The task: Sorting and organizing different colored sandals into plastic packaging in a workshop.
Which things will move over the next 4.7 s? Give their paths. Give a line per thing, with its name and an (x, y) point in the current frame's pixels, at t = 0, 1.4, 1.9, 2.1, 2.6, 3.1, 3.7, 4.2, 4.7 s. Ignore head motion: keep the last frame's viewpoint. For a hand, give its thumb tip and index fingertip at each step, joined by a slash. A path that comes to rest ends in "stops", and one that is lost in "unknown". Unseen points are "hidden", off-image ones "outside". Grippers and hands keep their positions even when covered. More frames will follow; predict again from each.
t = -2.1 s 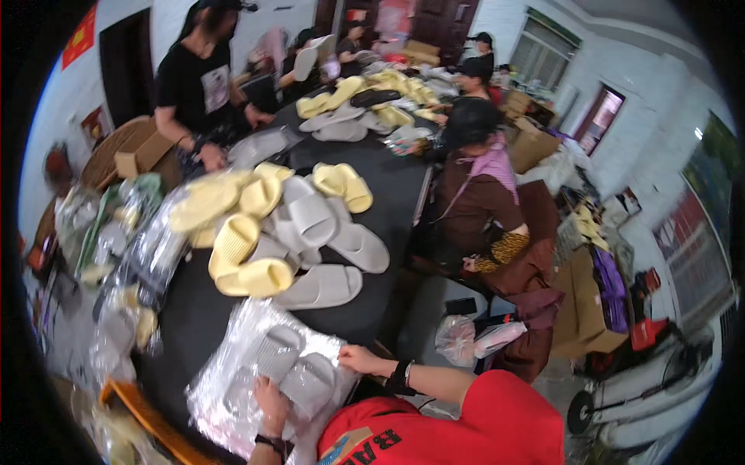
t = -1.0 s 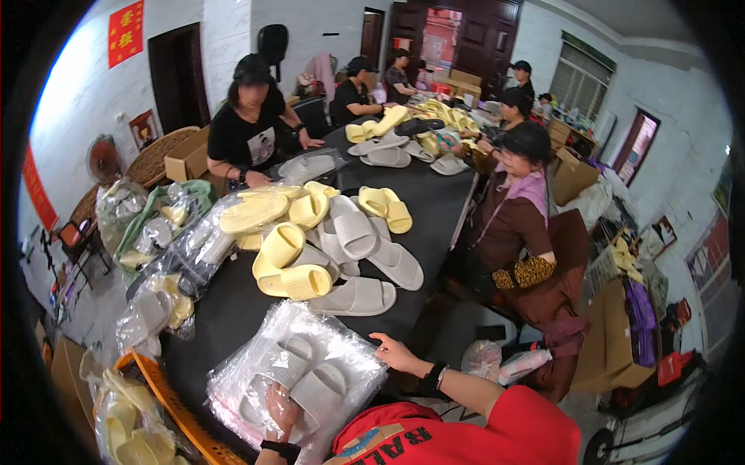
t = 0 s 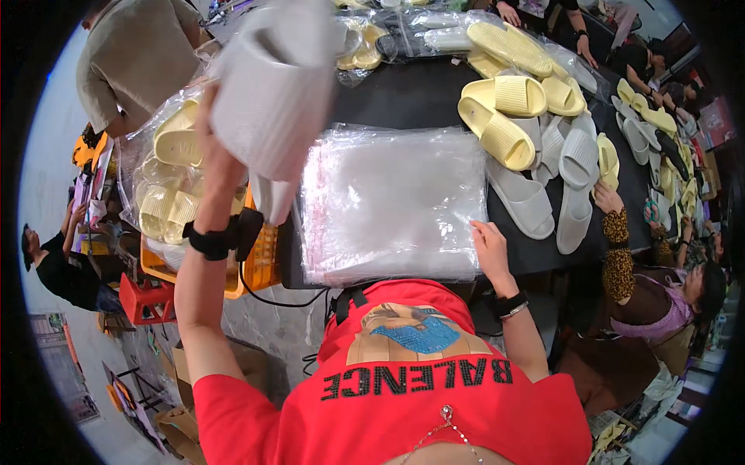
pair of gray sandals: (270, 105) (406, 222) (367, 210) (378, 196) (399, 190) (402, 189) (411, 183) (486, 207) (612, 136)
left hand: (240, 105)/(232, 88) (402, 229)/(411, 218) (360, 215)/(366, 205) (364, 207)/(369, 196) (386, 189)/(395, 170) (399, 200)/(399, 191) (388, 190)/(403, 181) (402, 203)/(404, 180) (388, 226)/(390, 204)
right hand: (475, 232)/(474, 223) (464, 260)/(479, 234) (468, 257)/(480, 235) (464, 256)/(473, 235) (434, 264)/(443, 238) (436, 265)/(443, 238) (457, 224)/(477, 193) (512, 230)/(515, 214) (618, 179)/(623, 177)

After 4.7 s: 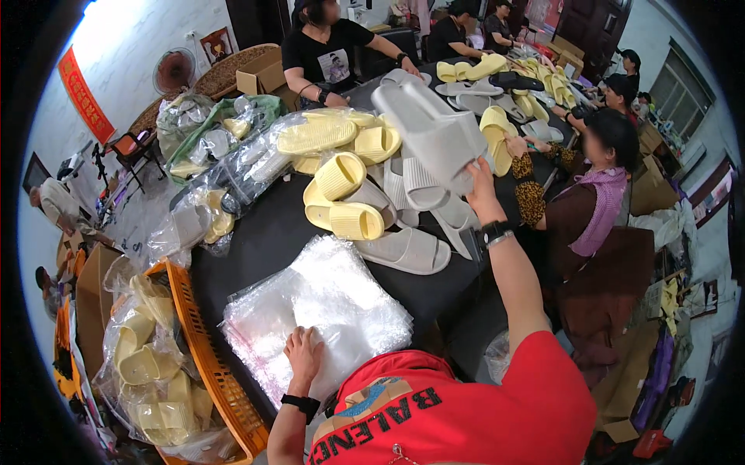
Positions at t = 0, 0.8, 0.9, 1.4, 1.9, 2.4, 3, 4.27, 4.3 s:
pair of yellow sandals: (341, 198) (341, 198) (341, 198) (334, 192) (326, 196) (331, 192) (438, 100) (453, 122) (453, 122)
right hand: (465, 164)/(471, 155) (387, 237)/(391, 209) (379, 228)/(386, 207) (364, 204)/(364, 168) (340, 190)/(349, 167) (349, 192)/(342, 181) (443, 121)/(464, 121) (427, 250)/(403, 240) (423, 252)/(399, 242)

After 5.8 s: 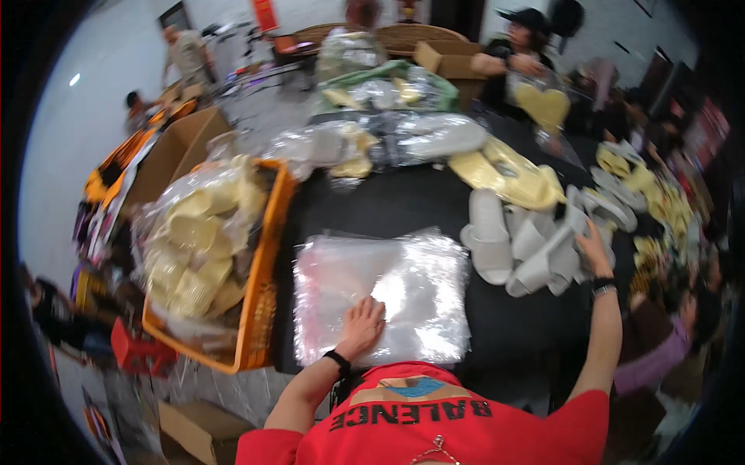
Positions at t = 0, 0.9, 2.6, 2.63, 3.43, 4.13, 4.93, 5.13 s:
left hand: (382, 322)/(382, 304) (328, 308)/(303, 292) (402, 263)/(396, 243) (402, 263)/(396, 244) (406, 268)/(398, 257) (392, 331)/(391, 294) unknown
right hand: (578, 236)/(586, 219) (448, 320)/(457, 294) (450, 311)/(461, 293) (451, 311)/(462, 292) (447, 287)/(452, 262) (444, 287)/(452, 267) (420, 355)/(424, 330) (420, 345)/(424, 330)

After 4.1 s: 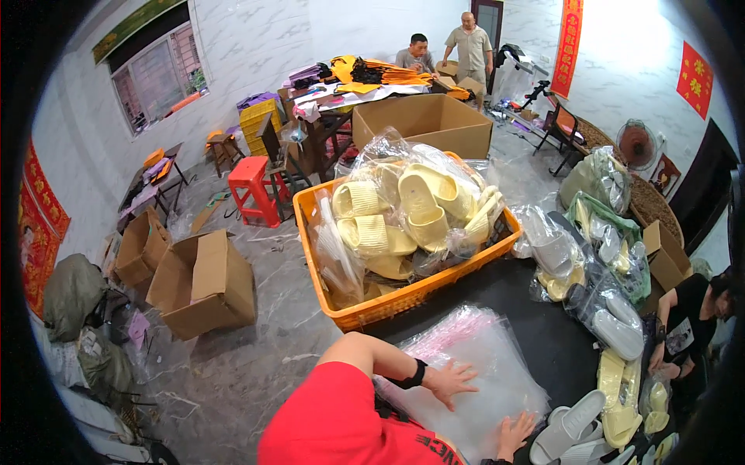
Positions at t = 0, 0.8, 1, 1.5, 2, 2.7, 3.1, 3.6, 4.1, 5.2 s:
right hand: (505, 420)/(524, 413) (438, 442)/(462, 432) (447, 437)/(462, 432) (448, 427)/(471, 417) stops

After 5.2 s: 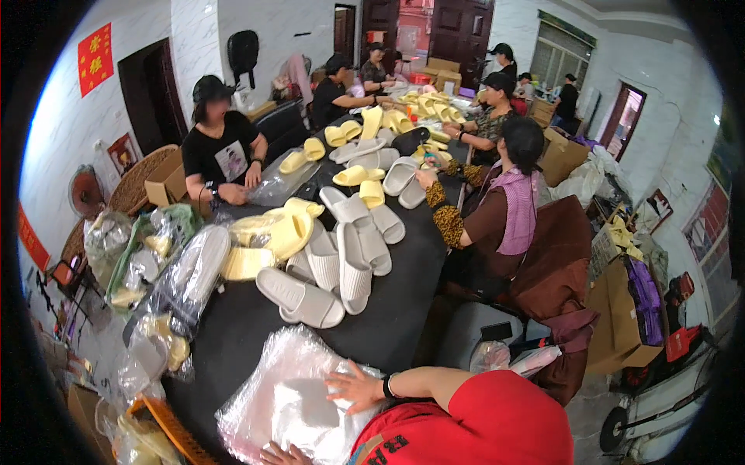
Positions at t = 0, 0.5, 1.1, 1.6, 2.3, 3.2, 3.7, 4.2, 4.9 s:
pair of pale yellow sandals: hidden hidden outside outside hidden (286, 388) (291, 413) (289, 420) (286, 415)
clear plastic bag: hidden hidden outside outside hidden (281, 379) (275, 407) stops
right hand: (351, 413)/(329, 397) (356, 436)/(334, 419) (359, 426)/(333, 410) (362, 416)/(332, 399) unknown

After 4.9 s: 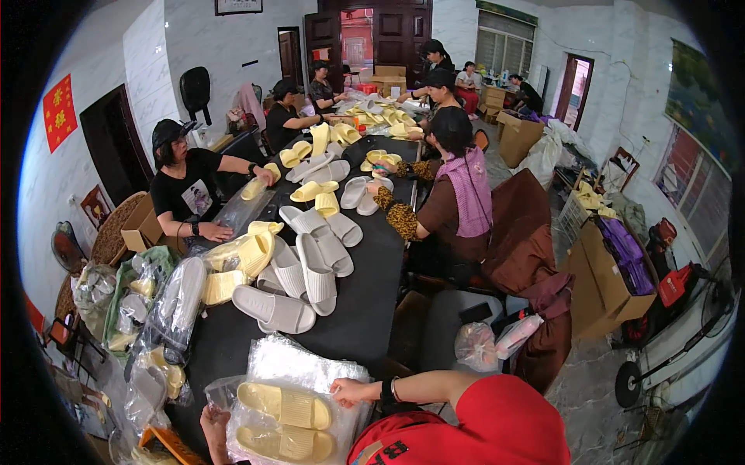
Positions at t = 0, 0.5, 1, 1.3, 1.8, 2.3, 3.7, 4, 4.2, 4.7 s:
pair of pale yellow sandals: (284, 423) (279, 403) (281, 406) (283, 409) (300, 409) (308, 405) (307, 412) (314, 412) (317, 407) (304, 412)
clear plastic bag: (275, 421) (270, 405) (274, 411) (281, 413) (299, 408) (312, 403) (296, 413) (313, 417) (320, 415) (310, 417)
left hand: (227, 415)/(220, 410) (219, 439)/(214, 432) (233, 452)/(222, 443) (234, 452)/(225, 442) (272, 463)/(265, 458) outside/(281, 462) (289, 422)/(276, 411) (305, 426)/(300, 414) (321, 414)/(312, 406) (325, 427)/(315, 420)
right hand: (332, 397)/(331, 393) (309, 352)/(313, 336) (331, 410)/(328, 397) (333, 393)/(322, 385) (345, 382)/(338, 374) (348, 376)/(342, 371) (335, 382)/(333, 374) (340, 374)/(338, 370) (347, 366)/(348, 366) (346, 372)/(347, 370)

